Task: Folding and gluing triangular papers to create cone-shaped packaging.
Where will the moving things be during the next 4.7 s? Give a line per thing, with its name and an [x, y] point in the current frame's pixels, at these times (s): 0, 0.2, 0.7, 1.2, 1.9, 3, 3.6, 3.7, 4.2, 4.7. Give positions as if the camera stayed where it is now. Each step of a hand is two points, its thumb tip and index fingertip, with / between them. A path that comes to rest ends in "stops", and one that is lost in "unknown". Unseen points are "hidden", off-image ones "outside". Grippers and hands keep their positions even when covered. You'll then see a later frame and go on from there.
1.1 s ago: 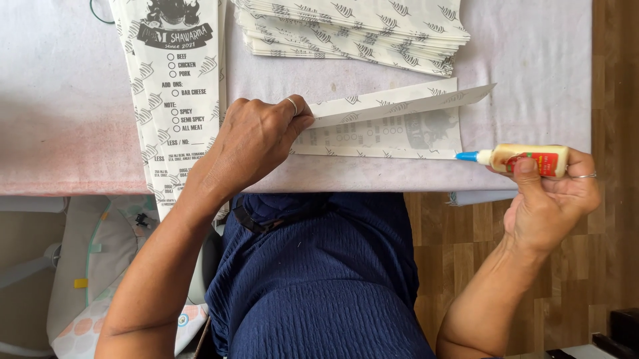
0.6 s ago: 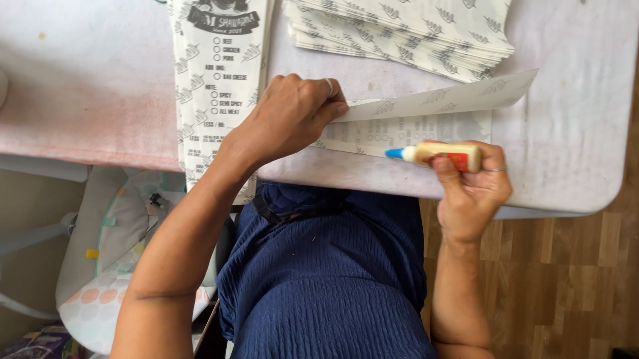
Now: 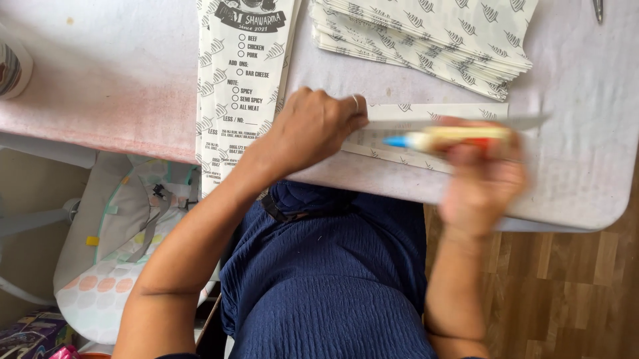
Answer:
glue bottle with blue nozzle: [457, 141] [560, 170] [567, 171] stops
printed tapered paper wrapper: [424, 130] [421, 136] [422, 135] [421, 135] [420, 134] [417, 135] [410, 139] [407, 138] [394, 139] [411, 137]
left hand: [362, 120]/[361, 115] [366, 147]/[360, 148] [368, 149]/[364, 153] [362, 149]/[367, 150] [369, 169]/[375, 149] [405, 138]/[401, 133] [393, 146]/[393, 147] [375, 144]/[381, 137] [345, 153]/[309, 104] [347, 151]/[306, 100]
right hand: [467, 144]/[484, 134] [564, 158]/[611, 147] [472, 171]/[468, 169] [473, 170]/[471, 170] [448, 190]/[455, 166] [438, 165]/[471, 104] [430, 172]/[485, 99] [430, 172]/[484, 98] [408, 185]/[481, 105] [465, 155]/[534, 103]

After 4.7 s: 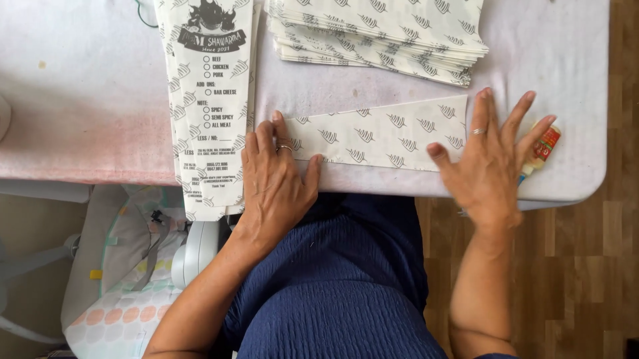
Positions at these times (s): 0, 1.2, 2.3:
glue bottle with blue nozzle: [543, 148] [543, 148] [563, 158]
printed tapered paper wrapper: [379, 136] [311, 137] [217, 110]
printed tapered paper wrapper: [394, 22] [394, 22] [403, 136]
left hand: [319, 157]/[273, 114] [271, 148]/[265, 127] [338, 159]/[340, 148]
right hand: [427, 147]/[490, 89] [446, 61]/[440, 43] [558, 157]/[584, 151]

